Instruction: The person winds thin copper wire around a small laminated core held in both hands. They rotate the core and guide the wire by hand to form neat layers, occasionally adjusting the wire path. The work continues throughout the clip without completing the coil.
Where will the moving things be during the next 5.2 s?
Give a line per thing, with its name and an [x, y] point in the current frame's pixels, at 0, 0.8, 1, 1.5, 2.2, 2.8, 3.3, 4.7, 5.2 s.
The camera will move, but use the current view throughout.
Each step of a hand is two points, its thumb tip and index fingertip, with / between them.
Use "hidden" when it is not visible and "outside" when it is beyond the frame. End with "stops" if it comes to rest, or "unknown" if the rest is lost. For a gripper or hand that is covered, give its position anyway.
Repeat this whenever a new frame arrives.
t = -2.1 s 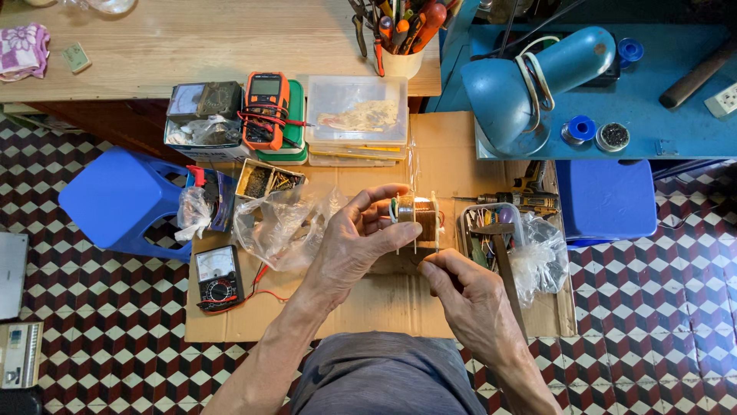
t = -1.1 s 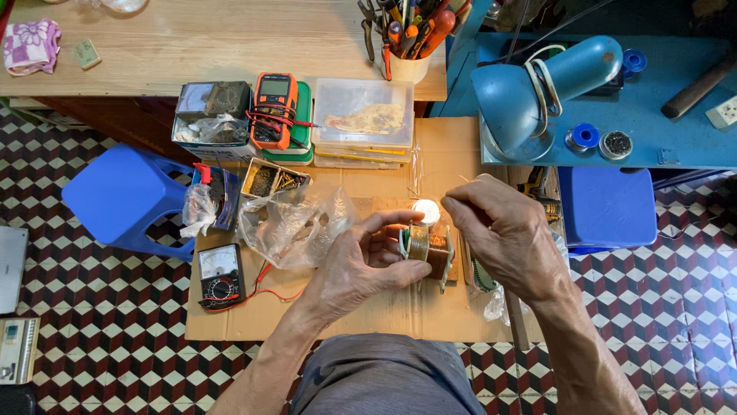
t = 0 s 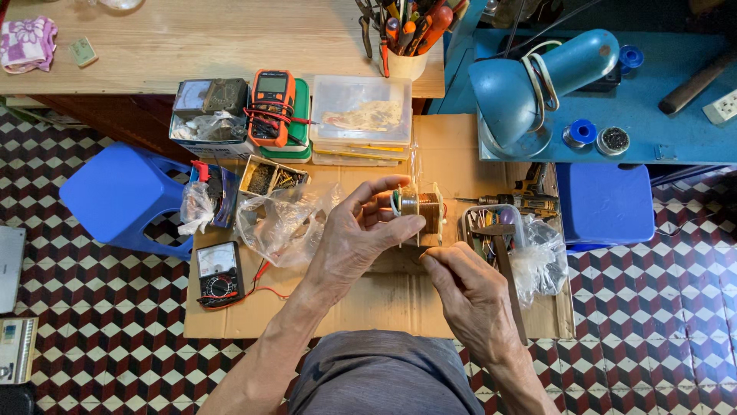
copper-wound transformer bobbin: [419, 214] [424, 251] [419, 249] [417, 242] [419, 211] [430, 242] [422, 236] [426, 212] [428, 249]
thin copper wire strand: [424, 252] [429, 206] [436, 201] [435, 210] [426, 253] [436, 209] [439, 200] [431, 247] [434, 202]
left hand: [416, 226]/[405, 184] [417, 275]/[418, 220] [415, 274]/[415, 218] [415, 264]/[411, 212] [416, 221]/[406, 181] [425, 263]/[421, 210] [418, 254]/[416, 202] [424, 227]/[413, 180] [419, 274]/[422, 219]
right hand: [429, 264]/[428, 259] [437, 208]/[434, 206] [444, 204]/[443, 204] [442, 217]/[442, 213] [432, 263]/[433, 260] [441, 213]/[433, 213] [446, 205]/[445, 199] [437, 259]/[436, 254] [445, 203]/[437, 200]

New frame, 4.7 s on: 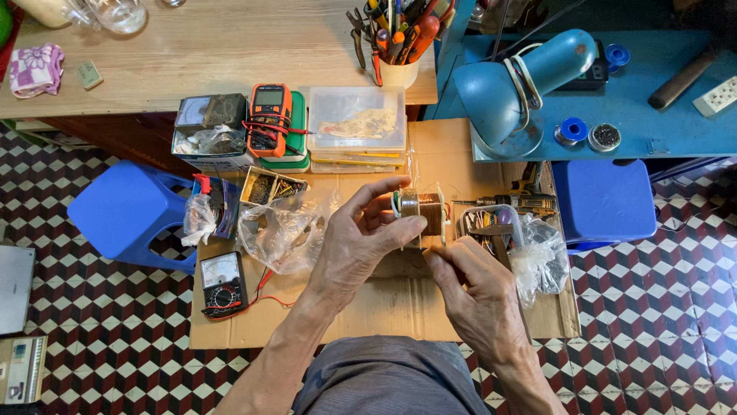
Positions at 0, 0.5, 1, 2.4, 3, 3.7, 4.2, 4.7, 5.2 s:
copper-wound transformer bobbin: [420, 213] [423, 249] [421, 246] [413, 204] [412, 203] [409, 201] [409, 199] stops
thin copper wire strand: [427, 248] [429, 204] [439, 200] [428, 246] [431, 263] [437, 264] [442, 262] [442, 269] [437, 262]
left hand: [418, 227]/[407, 182] [414, 273]/[416, 220] [418, 267]/[414, 215] [411, 210]/[399, 177] [410, 213]/[401, 174] [410, 222]/[394, 169] [414, 215]/[396, 169] [417, 221]/[399, 168] [411, 206]/[398, 170]
right hand: [433, 259]/[432, 255] [439, 204]/[432, 202] [449, 207]/[444, 197] [433, 262]/[434, 254] [438, 279]/[438, 273] [452, 281]/[451, 277] [453, 286]/[452, 284] [457, 288]/[454, 283] [446, 277]/[443, 278]

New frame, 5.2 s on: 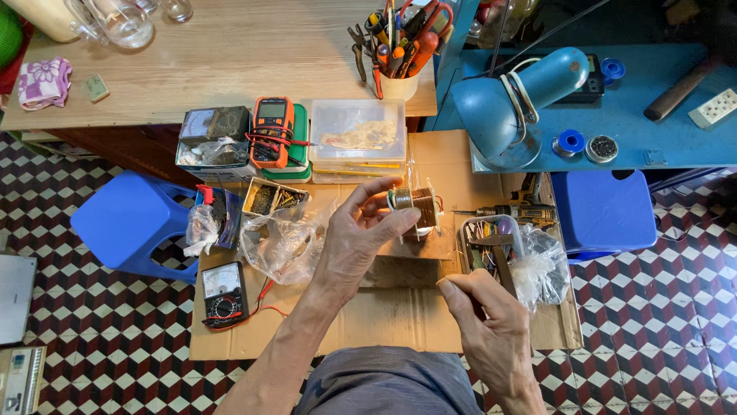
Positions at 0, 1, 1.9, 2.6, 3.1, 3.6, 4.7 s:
copper-wound transformer bobbin: [415, 209] [432, 252] [425, 262] [415, 223] [410, 224] [425, 264] [406, 225]
thin copper wire strand: [438, 273] [454, 227] [441, 221] [425, 273] [421, 273] [425, 220] [424, 268]
left hand: [411, 218]/[399, 181] [422, 265]/[418, 220] [421, 280]/[417, 230] [409, 228]/[399, 196] [408, 231]/[400, 195] [418, 280]/[418, 236] [405, 234]/[391, 200]
right hand: [447, 287]/[443, 289] [441, 233]/[432, 230] [449, 226]/[448, 215] [430, 287]/[429, 279] [426, 287]/[426, 282] [429, 219]/[426, 213] [430, 289]/[431, 279]

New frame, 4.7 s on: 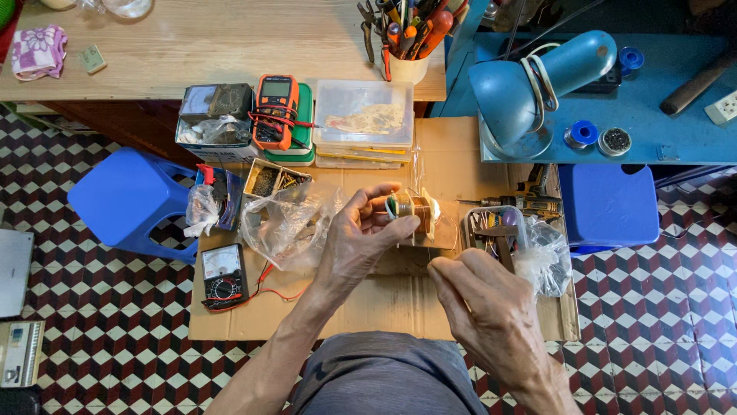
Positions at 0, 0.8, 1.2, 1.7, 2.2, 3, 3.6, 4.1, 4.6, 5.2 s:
copper-wound transformer bobbin: [412, 212] [431, 230] [433, 257] [427, 237] [423, 224] [418, 224] [416, 224] [427, 261] [426, 255] [420, 240]
thin copper wire strand: [430, 257] [451, 244] [444, 195] [440, 257] [428, 268] [424, 278] [421, 275] [435, 209] [437, 205] [436, 213]
left hand: [411, 221]/[398, 186] [424, 238]/[421, 198] [429, 272]/[425, 228] [421, 248]/[416, 210] [419, 235]/[413, 196] [417, 233]/[408, 194] [413, 237]/[405, 196] [421, 280]/[419, 229] [423, 273]/[421, 220] [418, 252]/[412, 210]
right hand: [435, 278]/[436, 268] [445, 248]/[435, 239] [456, 197]/[452, 192] [448, 272]/[447, 260] [434, 280]/[431, 274] [428, 294]/[427, 290] [426, 289]/[426, 285] [442, 212]/[438, 208] [444, 208]/[442, 198] [443, 221]/[445, 213]

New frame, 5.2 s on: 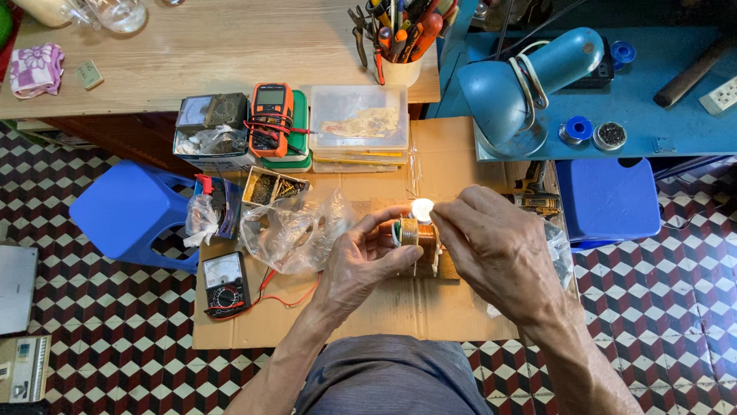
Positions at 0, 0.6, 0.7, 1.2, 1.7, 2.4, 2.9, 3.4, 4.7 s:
copper-wound transformer bobbin: [418, 242] [422, 235] [425, 244] [432, 255] [428, 248] [429, 242] [426, 239] [429, 242] [422, 240]
thin copper wire strand: [432, 214] [442, 249] [452, 241] [455, 241] [456, 266] [457, 273] [452, 291] [456, 293] [437, 268]
left hand: [416, 254]/[409, 213] [426, 258]/[413, 208] [429, 270]/[413, 222] [429, 278]/[422, 235] [428, 271]/[415, 228] [427, 269]/[413, 235] [420, 266]/[412, 238] [422, 272]/[418, 241] [422, 252]/[410, 212]
right hand: [439, 222]/[441, 214] [450, 262]/[448, 252] [459, 252]/[456, 243] [464, 252]/[462, 239] [463, 277]/[463, 264] [469, 286]/[469, 273] [466, 306]/[465, 298] [468, 308]/[467, 299] [442, 280]/[442, 275]

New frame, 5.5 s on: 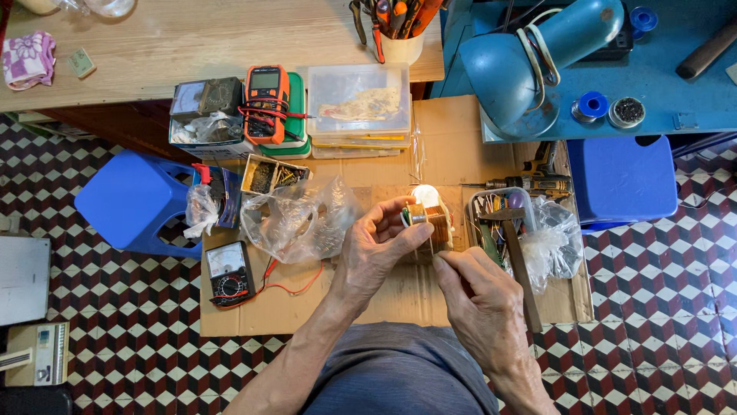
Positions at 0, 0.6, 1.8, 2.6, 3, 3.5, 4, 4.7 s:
copper-wound transformer bobbin: [427, 226] [423, 226] [424, 226] [435, 249] [429, 242] [426, 232] [424, 238] [423, 237]
thin copper wire strand: [435, 254] [434, 258] [437, 255] [440, 208] [444, 218] [430, 267] [437, 213] [429, 208]
left hand: [423, 228]/[416, 202] [414, 216]/[421, 207] [419, 220]/[419, 202] [427, 250]/[428, 223] [422, 240]/[421, 215] [416, 227]/[415, 204] [417, 233]/[417, 211] [404, 229]/[415, 208]
right hand: [440, 265]/[441, 258] [440, 269]/[438, 262] [443, 267]/[444, 260] [444, 210]/[441, 202] [452, 228]/[453, 222] [435, 275]/[433, 269] [446, 218]/[446, 212] [432, 213]/[427, 208]

